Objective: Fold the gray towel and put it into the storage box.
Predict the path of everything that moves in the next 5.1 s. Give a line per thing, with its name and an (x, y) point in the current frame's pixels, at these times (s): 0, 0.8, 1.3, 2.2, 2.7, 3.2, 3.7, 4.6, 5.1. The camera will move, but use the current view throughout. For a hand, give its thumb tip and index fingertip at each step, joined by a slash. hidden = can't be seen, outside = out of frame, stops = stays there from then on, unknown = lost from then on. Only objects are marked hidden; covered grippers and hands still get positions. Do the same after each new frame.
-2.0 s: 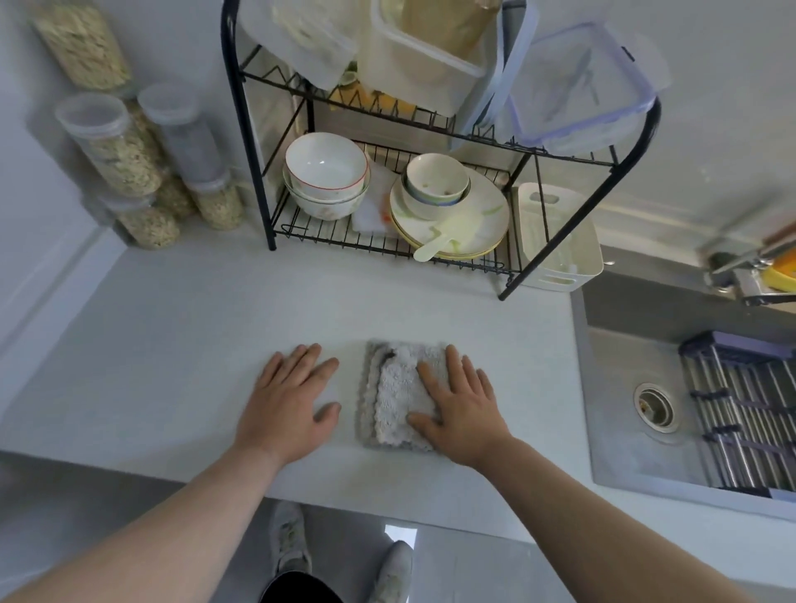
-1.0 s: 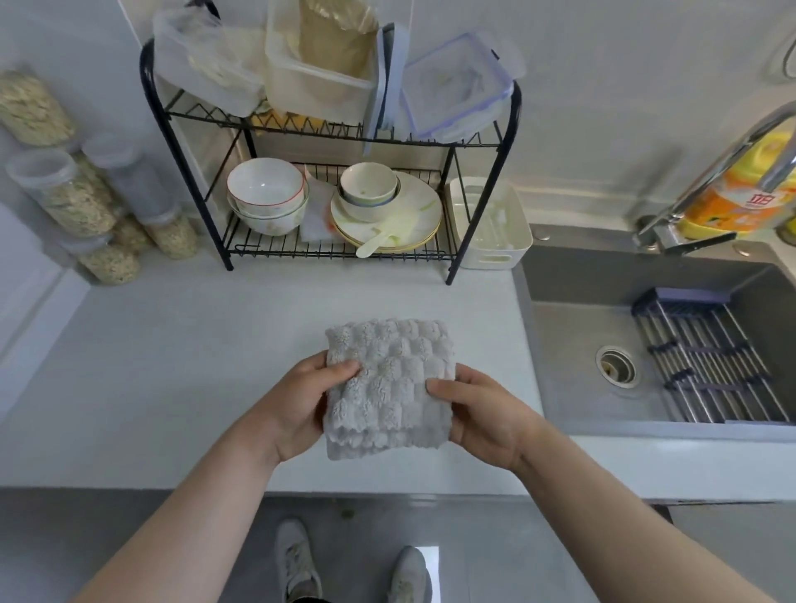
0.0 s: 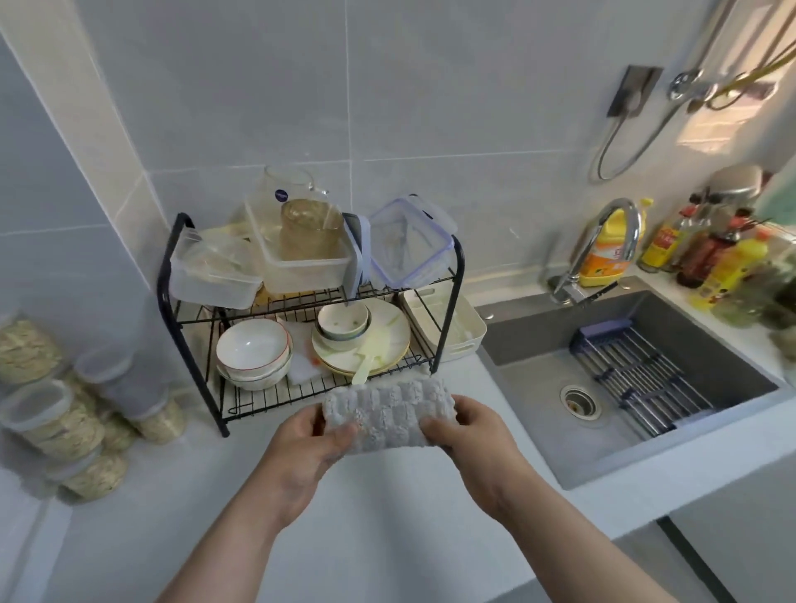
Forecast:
gray textured towel: (388, 414) outside outside outside outside outside outside outside outside
left hand: (365, 425)/(359, 405) outside outside outside outside outside outside outside outside
right hand: (424, 431)/(416, 412) outside outside outside outside outside outside outside outside

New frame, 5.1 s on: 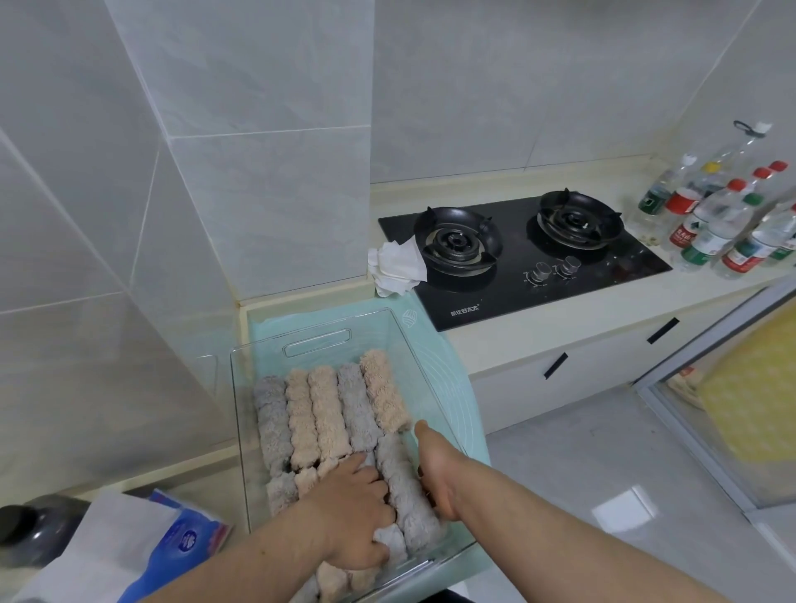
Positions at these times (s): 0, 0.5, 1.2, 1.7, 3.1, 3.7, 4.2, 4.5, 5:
gray textured towel: (405, 490) (410, 498) (420, 496) (426, 487) stops
left hand: (388, 546)/(378, 514) (387, 549)/(385, 513) (301, 551)/(295, 552) (331, 531)/(329, 549) (389, 534)/(392, 540) (361, 524)/(350, 530) (324, 467)/(290, 432) (324, 463)/(294, 445) (323, 461)/(303, 462)
right hand: (413, 421)/(384, 472) (404, 430)/(394, 456) (397, 430)/(395, 456) (404, 416)/(400, 446) (373, 439)/(361, 456) (317, 441)/(287, 449) (292, 395)/(254, 396) (277, 401)/(269, 401) (285, 394)/(269, 399)

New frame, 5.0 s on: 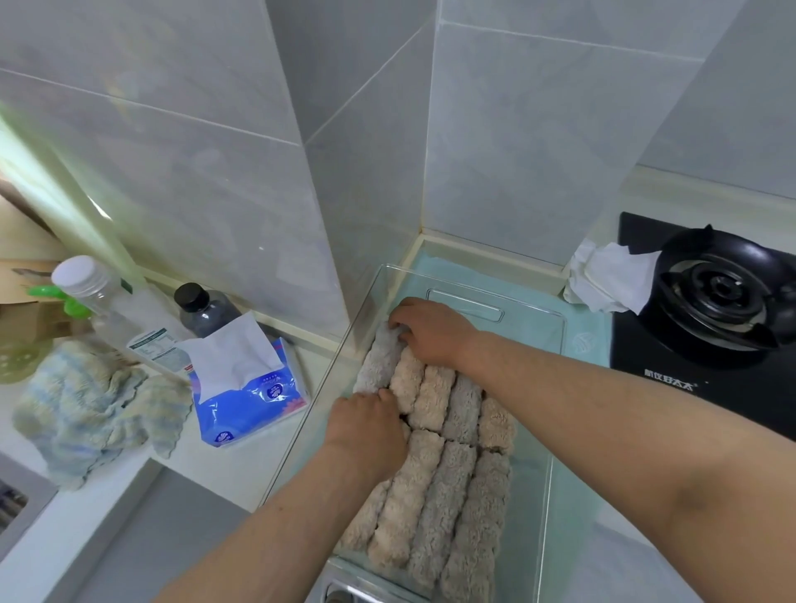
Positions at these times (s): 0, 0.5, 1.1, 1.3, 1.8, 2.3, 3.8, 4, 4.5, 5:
left hand: (399, 416)/(384, 402) (398, 422)/(389, 376) (391, 418)/(380, 415) (390, 419)/(379, 416) (386, 459)/(384, 410) (388, 490)/(370, 467) (458, 560)/(472, 510) (463, 569)/(454, 557) (452, 561)/(438, 555) (445, 570)/(411, 562)
right hand: (407, 333)/(392, 328) (410, 337)/(391, 331) (421, 327)/(414, 324) (409, 327)/(410, 332) (415, 384)/(395, 349) (447, 362)/(421, 353) (506, 362)/(495, 368) (493, 384)/(494, 386) (493, 362)/(474, 361) (490, 382)/(465, 393)

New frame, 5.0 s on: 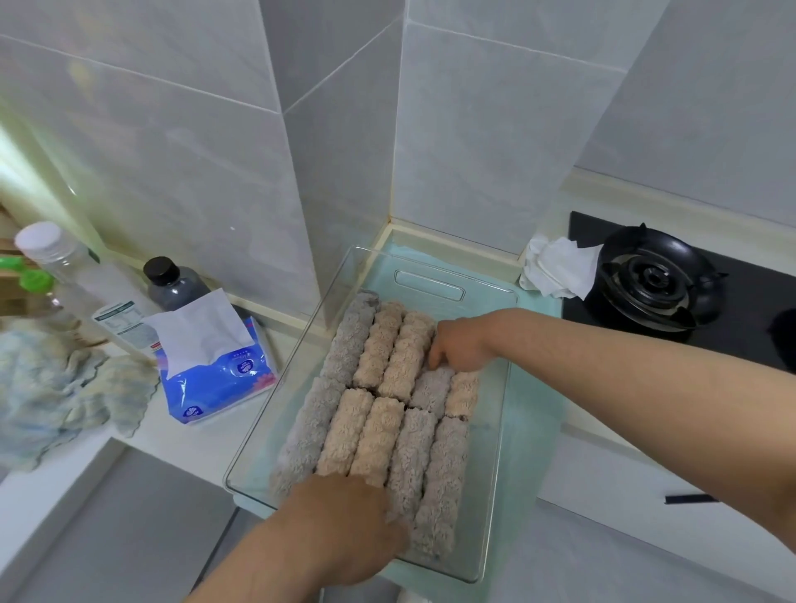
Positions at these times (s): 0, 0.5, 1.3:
left hand: (409, 513)/(377, 514) (389, 521)/(365, 507) (387, 471)/(377, 471)
right hand: (452, 354)/(430, 367) (431, 417)/(409, 439) (431, 331)/(415, 336)

